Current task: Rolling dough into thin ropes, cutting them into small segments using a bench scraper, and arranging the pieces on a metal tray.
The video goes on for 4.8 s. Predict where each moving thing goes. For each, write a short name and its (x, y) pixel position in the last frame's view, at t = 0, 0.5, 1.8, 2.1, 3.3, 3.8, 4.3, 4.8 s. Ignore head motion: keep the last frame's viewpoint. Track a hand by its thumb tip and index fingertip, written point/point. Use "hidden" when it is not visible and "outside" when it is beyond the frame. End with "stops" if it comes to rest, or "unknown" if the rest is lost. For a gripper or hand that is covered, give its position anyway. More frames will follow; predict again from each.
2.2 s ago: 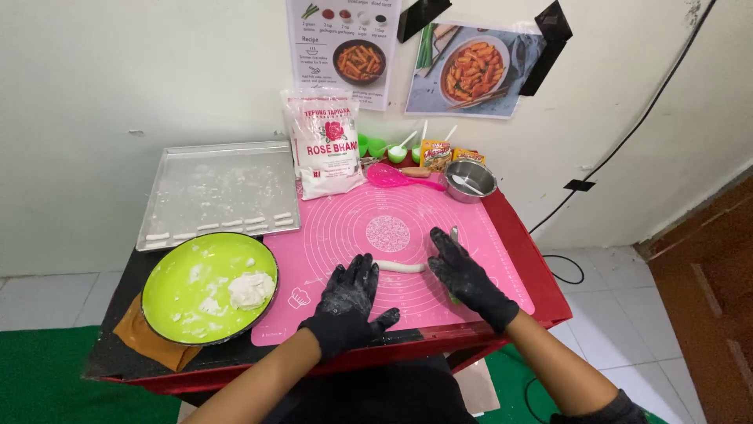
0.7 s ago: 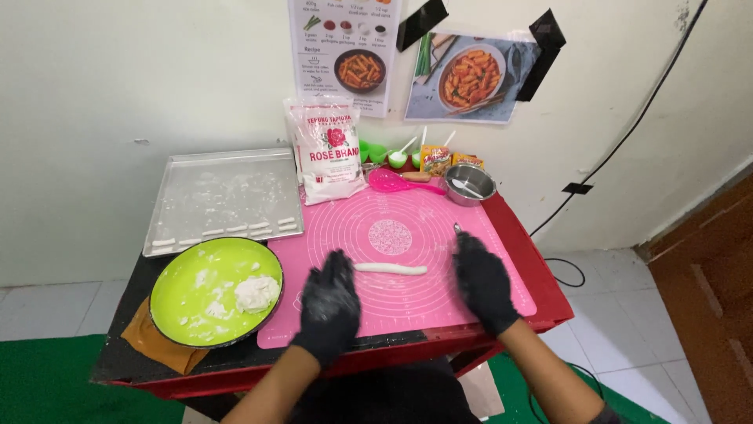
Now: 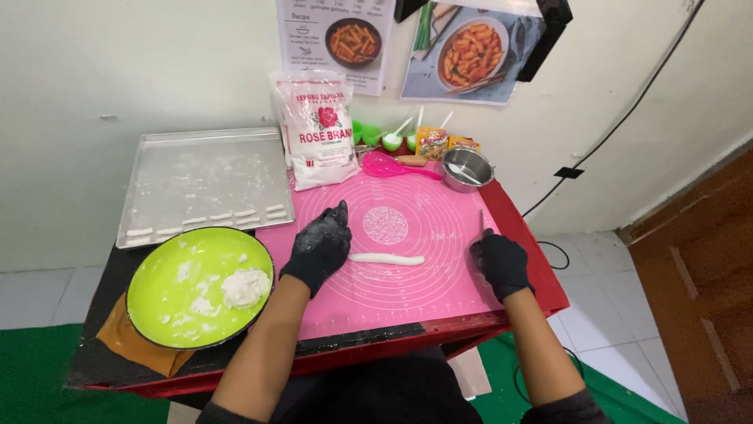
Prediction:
green-handled knife: (481, 233) (413, 273) (390, 277) (390, 277) (393, 268) (451, 261) (467, 226) (459, 235)
left hand: (352, 233)/(343, 207) (323, 240)/(329, 204) (326, 244)/(325, 206) (328, 243)/(325, 205) (332, 242)/(327, 205) (333, 242)/(329, 207) (380, 265)/(376, 237) (378, 262)/(373, 237)
right hand: (477, 249)/(486, 232) (412, 295)/(413, 269) (391, 305)/(397, 272) (391, 309)/(398, 271) (394, 294)/(398, 264) (443, 273)/(448, 259) (460, 243)/(466, 222) (395, 261)/(400, 223)

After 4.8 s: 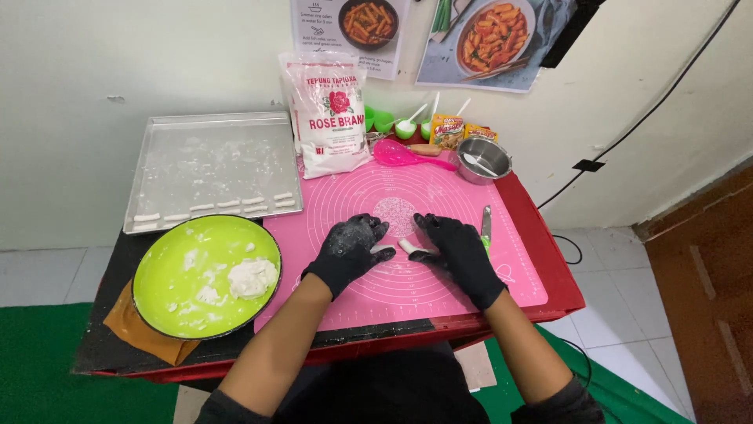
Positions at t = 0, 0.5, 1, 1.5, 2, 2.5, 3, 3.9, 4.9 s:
thin white dough strip: (411, 247) (409, 228) (415, 213) stops
left hand: (390, 254)/(386, 228) (374, 220)/(369, 200) (368, 216)/(361, 193) (366, 214)/(355, 181) (368, 214)/(353, 185) (368, 215)/(354, 182) (367, 216)/(352, 178) (366, 213)/(353, 187) (365, 214)/(352, 192)
right hand: (408, 255)/(414, 215) (407, 213)/(417, 188) (389, 181)/(386, 152) (385, 195)/(406, 170) (398, 216)/(388, 189) (406, 156)/(401, 158) (404, 224)/(398, 202) (406, 205)/(393, 187) (437, 204)/(436, 196)

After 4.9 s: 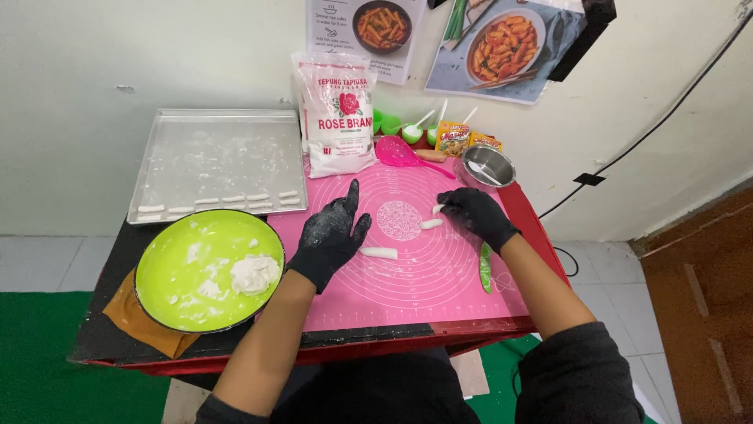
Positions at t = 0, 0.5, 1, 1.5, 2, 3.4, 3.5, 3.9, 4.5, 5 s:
thin white dough strip: (432, 224) (432, 224) (432, 224) hidden hidden hidden hidden hidden (414, 219) (419, 214)
small white dough piece: (439, 208) (366, 215) (356, 224) stops
left hand: (369, 217)/(357, 195) (337, 192)/(326, 179) (337, 188)/(328, 176) (338, 189)/(327, 172) (333, 194)/(321, 168) (339, 199)/(323, 166) stops
right hand: (440, 211)/(440, 202) (369, 219)/(363, 210) (401, 189)/(391, 184) (398, 220)/(393, 190) (393, 205)/(388, 179) (379, 178)/(381, 150) (379, 181)/(380, 152) (408, 252)/(403, 216) (388, 164)/(384, 140) (398, 164)/(392, 144)

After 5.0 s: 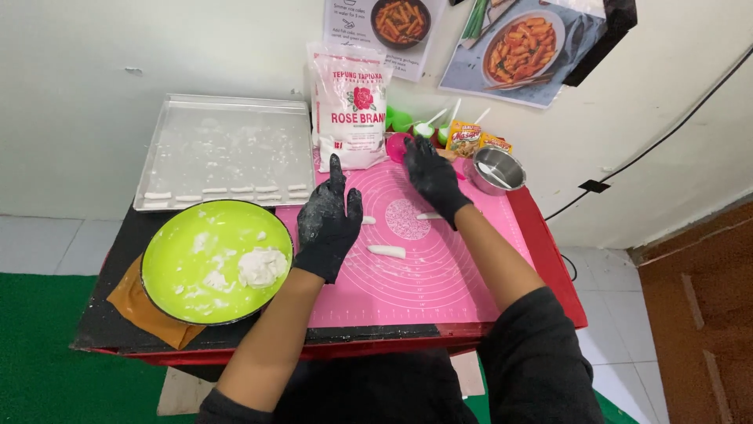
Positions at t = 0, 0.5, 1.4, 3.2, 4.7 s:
right hand: (409, 161)/(405, 140) (400, 220)/(394, 190) (429, 142)/(419, 127) (407, 168)/(397, 148) (421, 147)/(422, 122)

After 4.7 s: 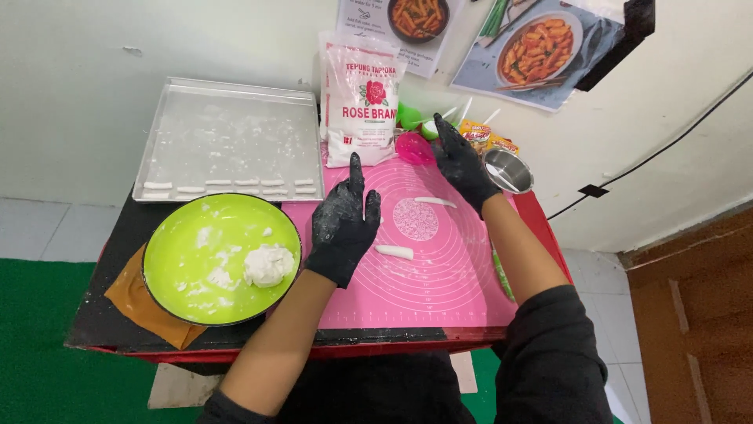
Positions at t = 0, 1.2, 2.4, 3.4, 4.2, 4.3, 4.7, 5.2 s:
left hand: (372, 192)/(359, 161) (376, 193)/(365, 174) (358, 182)/(352, 168) (363, 176)/(362, 162) (356, 176)/(357, 162) (356, 176)/(355, 161) (358, 178)/(356, 162) (365, 191)/(364, 183)
right hand: (433, 146)/(436, 121) (398, 158)/(410, 131) (421, 235)/(418, 223) (390, 254)/(391, 246) (384, 246)/(386, 241) (385, 245)/(386, 239) (380, 255)/(383, 239) (386, 247)/(379, 233)

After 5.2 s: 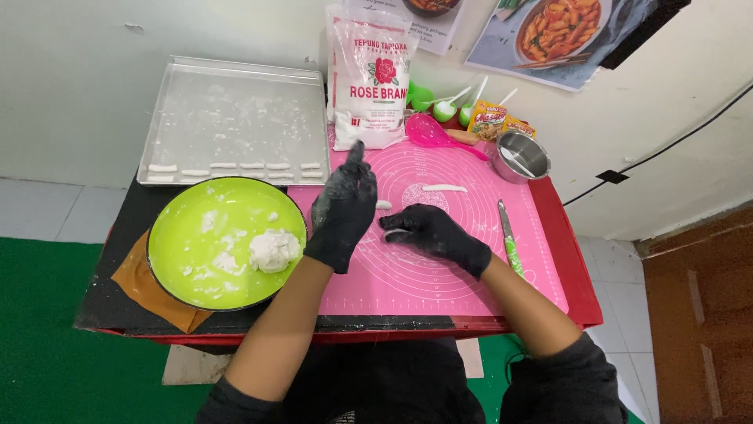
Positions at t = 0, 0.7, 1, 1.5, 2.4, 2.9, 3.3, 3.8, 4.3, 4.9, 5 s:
thick white dough rope: (398, 232) (410, 233) (411, 220) (369, 260) stops
small white dough piece: (382, 205) (382, 205) (382, 205) (382, 205) (378, 212) (426, 201) (418, 210) (397, 206) (383, 221) (376, 211) (384, 198)
left hand: (371, 175)/(369, 166) (402, 241)/(395, 230) (400, 230)/(396, 215) (362, 262)/(354, 254) (348, 233)/(354, 211) (355, 237)/(359, 224) (351, 237)/(357, 220) (353, 239)/(356, 221) (349, 242)/(360, 218) (357, 242)/(357, 225) (358, 242)/(358, 226)
right hand: (392, 233)/(385, 219) (415, 241)/(416, 228) (412, 228)/(410, 214) (376, 251)/(378, 235) (373, 215)/(373, 208) (419, 205)/(416, 196) (410, 208)/(402, 195) (410, 206)/(393, 204) (412, 205)/(400, 191) (383, 214)/(382, 206) (386, 202)/(382, 193)

